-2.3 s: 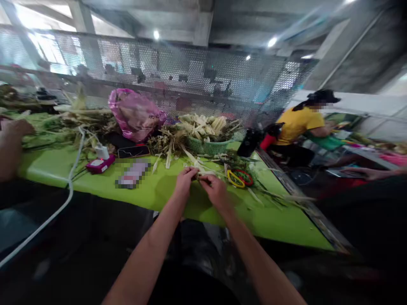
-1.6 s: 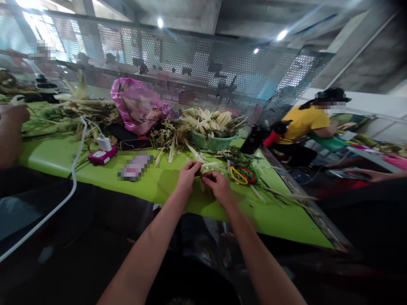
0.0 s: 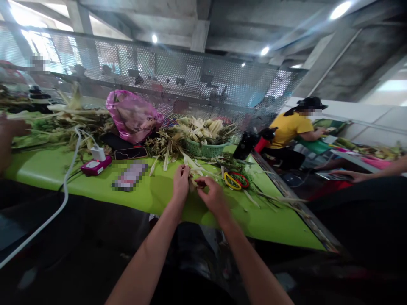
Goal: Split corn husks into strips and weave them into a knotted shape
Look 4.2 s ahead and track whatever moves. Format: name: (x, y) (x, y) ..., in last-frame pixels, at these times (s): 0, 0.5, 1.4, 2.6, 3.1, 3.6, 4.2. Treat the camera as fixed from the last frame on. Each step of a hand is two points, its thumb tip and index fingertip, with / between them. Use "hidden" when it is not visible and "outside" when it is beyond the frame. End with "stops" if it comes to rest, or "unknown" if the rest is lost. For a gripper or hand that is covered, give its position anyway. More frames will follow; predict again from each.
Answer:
right hand: (199, 189)/(194, 182) (198, 188)/(194, 180) (203, 180)/(201, 179) (201, 183)/(197, 188) (200, 183)/(201, 191) (210, 177)/(209, 178) (194, 189)/(192, 190)

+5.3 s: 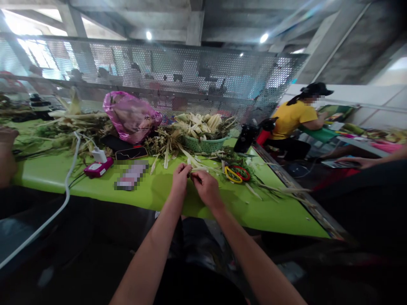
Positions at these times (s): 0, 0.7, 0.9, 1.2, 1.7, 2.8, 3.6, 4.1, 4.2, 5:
small knotted corn husk piece: (191, 175) (200, 171) (201, 172) (201, 172) (207, 173) (201, 169) (194, 171) (203, 169) (203, 170) (186, 171)
left hand: (192, 165)/(189, 170) (203, 170)/(200, 173) (206, 174)/(205, 174) (207, 176)/(204, 174) (208, 173)/(207, 177) (205, 170)/(204, 171) (194, 166)/(192, 169) (204, 172)/(203, 173) (205, 173)/(204, 174) (186, 166)/(186, 167)
right hand: (193, 177)/(189, 176) (206, 169)/(207, 166) (207, 168)/(208, 169) (212, 167)/(213, 170) (220, 166)/(220, 169) (211, 167)/(211, 164) (194, 176)/(192, 175) (206, 170)/(207, 168) (207, 169)/(208, 169) (201, 146)/(199, 142)

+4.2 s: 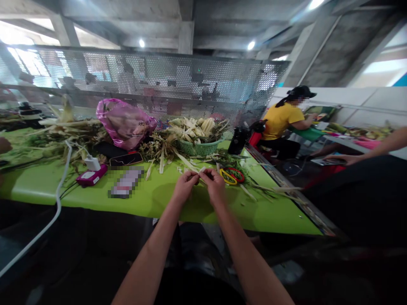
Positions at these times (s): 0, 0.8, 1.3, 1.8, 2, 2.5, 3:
small knotted corn husk piece: (198, 173) (181, 174) (197, 181) (193, 186) (193, 191) stops
long wide pale corn husk: (186, 161) (186, 161) (186, 161) (186, 161) (186, 161) (187, 155) (192, 147)
left hand: (200, 176)/(199, 178) (181, 170)/(181, 171) (195, 179)/(196, 182) (195, 179)/(196, 176) (174, 166)/(173, 162) (168, 167)/(168, 161) (194, 167)/(191, 164)
right hand: (201, 173)/(202, 173) (194, 150)/(192, 147) (200, 167)/(199, 167) (194, 167)/(193, 163) (196, 170)/(193, 165) (202, 168)/(200, 165) (194, 167)/(197, 167)

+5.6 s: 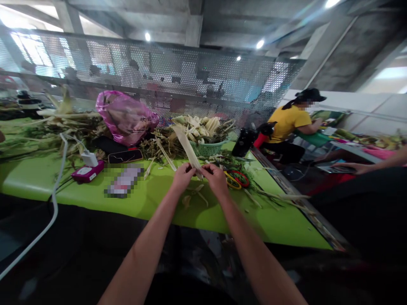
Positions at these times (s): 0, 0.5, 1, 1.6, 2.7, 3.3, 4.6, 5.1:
long wide pale corn husk: (188, 148) (199, 147) (198, 146) (195, 145) (198, 145) (198, 144) (167, 151) (184, 145)
left hand: (198, 169)/(197, 168) (198, 170)/(198, 169) (197, 168)/(195, 170) (198, 169)/(194, 170) (198, 168)/(194, 169) (198, 167)/(195, 170) (177, 161)/(175, 165) (189, 163)/(185, 166)
right hand: (200, 169)/(201, 170) (199, 171)/(200, 170) (200, 170)/(200, 171) (201, 169)/(201, 170) (200, 169)/(203, 170) (200, 170)/(202, 171) (245, 162)/(245, 163) (205, 167)/(205, 168)

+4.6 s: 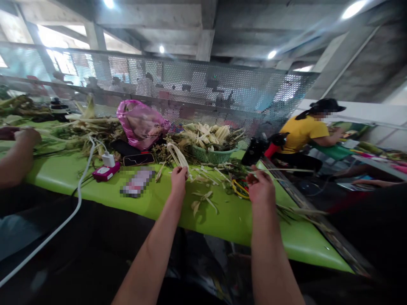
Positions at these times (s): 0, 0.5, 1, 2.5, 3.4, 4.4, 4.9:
long wide pale corn husk: (179, 156) (195, 151) (199, 154) (206, 178) (175, 193) (201, 171) (201, 169)
yellow-handled scissors: (240, 189) (240, 189) (240, 189) (240, 189) (240, 189) (246, 181) (239, 189)
left hand: (187, 166)/(185, 170) (199, 169)/(194, 171) (206, 174)/(202, 176) (197, 172)/(199, 176) (197, 170)/(199, 171) (200, 171)/(199, 172) (200, 169)/(199, 173)
right hand: (255, 171)/(255, 172) (215, 173)/(214, 175) (205, 179)/(206, 182) (154, 183)/(148, 184) (190, 172)/(188, 168) (241, 182)/(242, 180) (228, 186)/(226, 179)

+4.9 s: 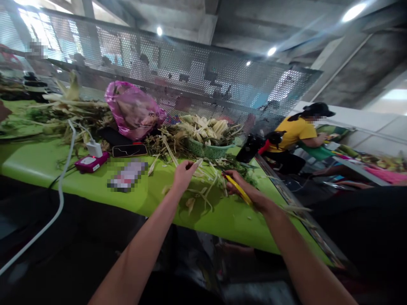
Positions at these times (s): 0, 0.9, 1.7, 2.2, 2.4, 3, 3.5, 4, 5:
long wide pale corn husk: (198, 164) (200, 168) (201, 172) (191, 152) (192, 150) (203, 151) stops
yellow-handled scissors: (236, 186) (230, 190) (237, 194) (242, 196) stops
left hand: (197, 164)/(196, 168) (202, 166)/(200, 171) (200, 170)/(203, 161) (202, 169)/(201, 174) (199, 170)/(199, 172) (203, 173)/(203, 174) (206, 173)/(205, 172) (206, 176)/(204, 173) (204, 177)/(204, 174)
right hand: (225, 183)/(223, 175) (219, 185)/(220, 180) (208, 177)/(208, 180) (207, 173)/(206, 176) (209, 174)/(208, 173) (204, 176)/(204, 176) (207, 175)/(208, 176) (207, 174)/(210, 173) (204, 177)/(205, 176)

